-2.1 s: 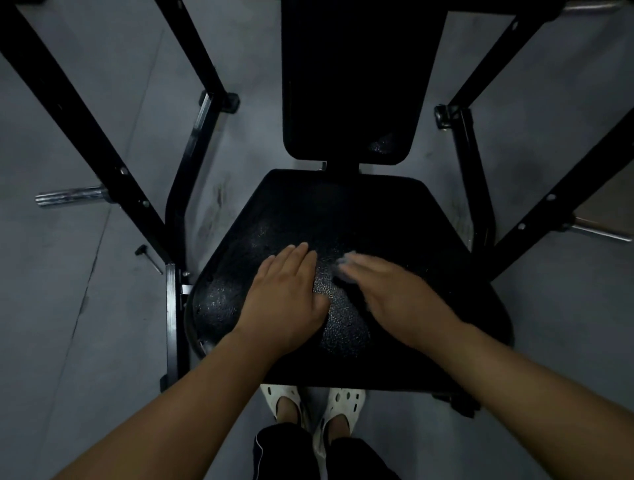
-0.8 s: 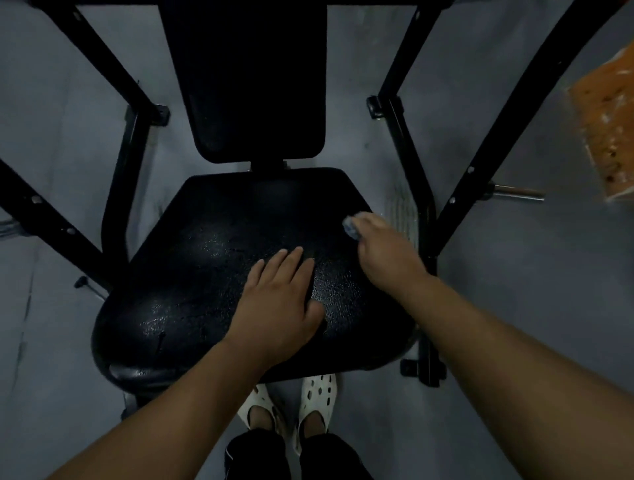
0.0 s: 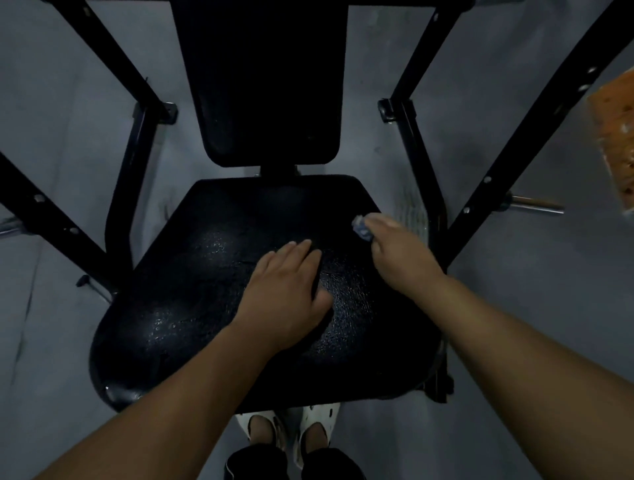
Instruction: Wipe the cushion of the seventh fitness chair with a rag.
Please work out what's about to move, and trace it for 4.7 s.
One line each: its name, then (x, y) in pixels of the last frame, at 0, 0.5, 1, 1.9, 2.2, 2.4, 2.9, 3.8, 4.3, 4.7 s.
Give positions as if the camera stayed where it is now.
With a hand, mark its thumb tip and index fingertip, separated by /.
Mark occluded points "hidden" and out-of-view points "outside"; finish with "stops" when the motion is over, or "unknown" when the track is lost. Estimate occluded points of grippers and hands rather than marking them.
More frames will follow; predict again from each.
blue-gray cleaning rag: (362, 229) (325, 196) (327, 199) (395, 231) (481, 217) (569, 182) (608, 215) (602, 214) (532, 188) (454, 226)
left hand: (326, 287)/(318, 248) (329, 280)/(321, 245) (316, 244)/(301, 204) (359, 266)/(412, 203) (484, 209)/(453, 224) (579, 179)/(557, 202) (567, 219)/outside (588, 250)/(596, 240) (529, 187)/(529, 177) (427, 224)/(430, 202)
right hand: (381, 241)/(364, 228) (336, 209)/(325, 212) (346, 203)/(340, 180) (383, 247)/(388, 258) (473, 217)/(487, 218) (547, 201)/(559, 201) (564, 244)/(563, 224) (601, 214)/(606, 197) (553, 178)/(530, 187) (490, 215)/(475, 217)

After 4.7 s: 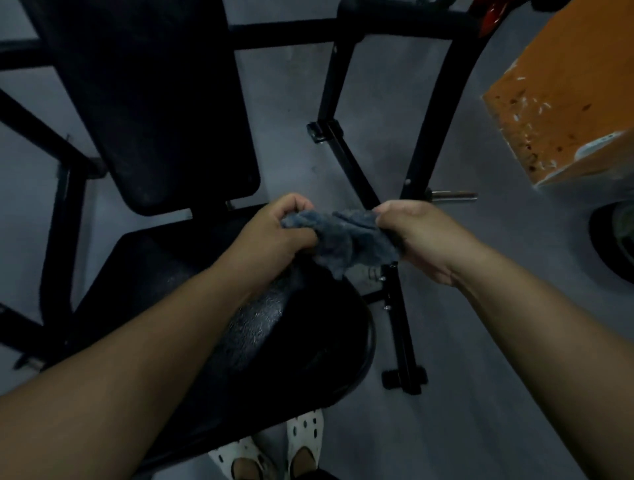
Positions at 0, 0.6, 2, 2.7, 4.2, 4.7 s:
blue-gray cleaning rag: (345, 239) (298, 357) (262, 284) (271, 251) (204, 284) (224, 314)
left hand: (320, 242)/(314, 224) (274, 328)/(284, 317) (217, 293)/(217, 268) (197, 281)/(197, 261) (144, 303)/(152, 288) (120, 330)/(133, 302)
right hand: (377, 222)/(363, 228) (302, 308)/(309, 287) (228, 289)/(237, 285) (228, 241)/(253, 225) (188, 304)/(182, 280) (207, 343)/(206, 306)

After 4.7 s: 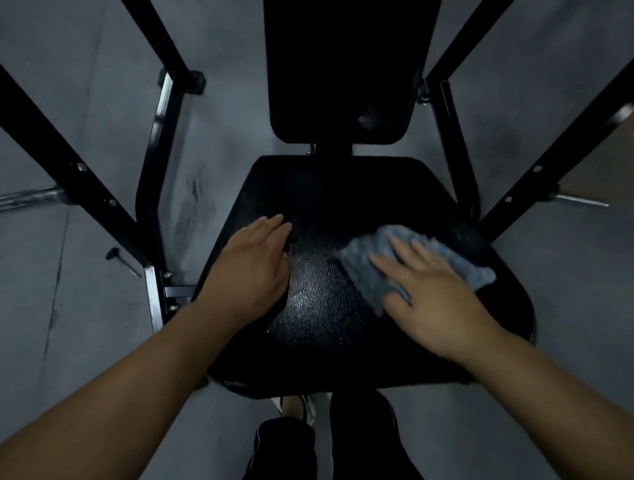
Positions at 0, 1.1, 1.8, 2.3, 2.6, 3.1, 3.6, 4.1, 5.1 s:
blue-gray cleaning rag: (396, 263) (326, 338) (266, 269) (279, 258) (248, 258) (314, 326) (338, 317) (370, 153) (428, 90)
left hand: (285, 252)/(284, 227) (264, 264)/(262, 239) (237, 257)/(233, 225) (216, 261)/(213, 227) (183, 253)/(178, 216) (230, 266)/(231, 228) (276, 275)/(276, 246) (327, 163)/(323, 139) (373, 104)/(384, 77)
right hand: (385, 288)/(366, 250) (315, 361)/(294, 300) (242, 258)/(231, 214) (255, 234)/(237, 209) (204, 296)/(189, 271) (295, 387)/(276, 327) (345, 340)/(317, 306) (381, 121)/(365, 125) (417, 99)/(436, 69)

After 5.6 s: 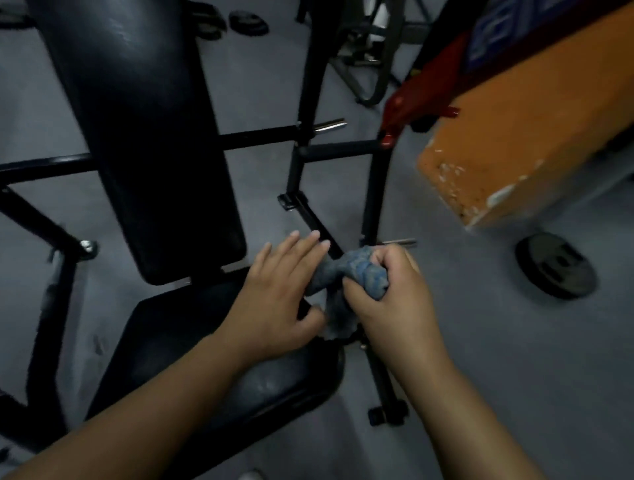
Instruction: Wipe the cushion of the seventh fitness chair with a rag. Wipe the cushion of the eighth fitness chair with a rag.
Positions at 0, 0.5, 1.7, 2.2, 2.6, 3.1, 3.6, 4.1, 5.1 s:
blue-gray cleaning rag: (349, 279) outside hidden hidden hidden hidden hidden hidden hidden
left hand: (317, 308)/(325, 243) outside unknown
right hand: (344, 279)/(372, 280) outside unknown

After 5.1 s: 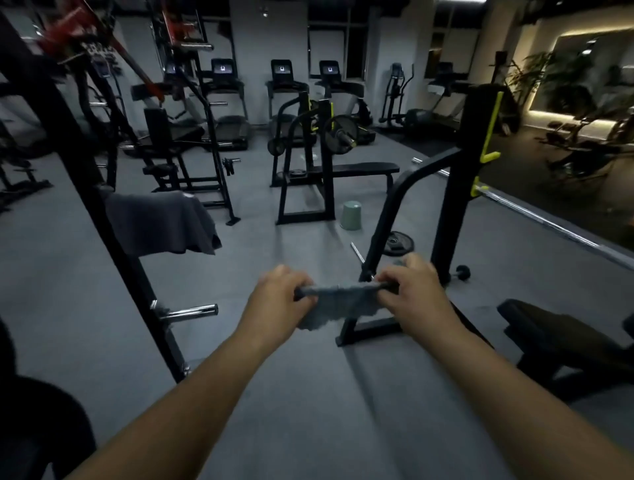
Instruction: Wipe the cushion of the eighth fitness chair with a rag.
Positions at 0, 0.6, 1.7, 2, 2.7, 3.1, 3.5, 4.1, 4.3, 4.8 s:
blue-gray cleaning rag: (342, 301) (295, 200) (210, 145) (168, 148) (54, 163) outside outside outside outside outside
left hand: (310, 297)/(318, 295) (285, 173)/(274, 170) (189, 141)/(179, 140) (161, 147)/(147, 140) (50, 163)/(20, 153) (9, 180)/outside outside outside outside outside
right hand: (380, 293)/(373, 288) (309, 186)/(301, 201) (211, 143)/(207, 141) (176, 148)/(160, 139) (68, 172)/(31, 147) outside outside outside outside outside

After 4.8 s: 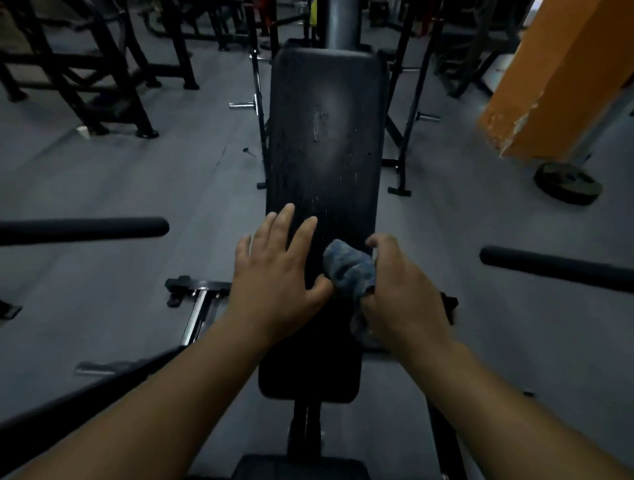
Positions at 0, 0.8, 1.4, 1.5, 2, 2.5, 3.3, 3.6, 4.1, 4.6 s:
blue-gray cleaning rag: (351, 274) (310, 71) (330, 48) (327, 57) (342, 109) (359, 128) (345, 154) (325, 161) (326, 150) (286, 157)
left hand: (329, 273)/(310, 213) (287, 104)/(273, 68) (290, 107)/(282, 69) (302, 110)/(293, 70) (307, 114)/(296, 75) (307, 118)/(297, 75) (308, 122)/(296, 79) (309, 136)/(304, 109) (305, 193)/(301, 168) (278, 202)/(263, 176)
right hand: (361, 273)/(365, 244) (291, 81)/(303, 78) (323, 61)/(334, 39) (309, 69)/(316, 45) (327, 132)/(331, 111) (352, 143)/(352, 127) (351, 166)/(349, 145) (340, 166)/(333, 153) (326, 157)/(323, 144) (271, 170)/(265, 164)

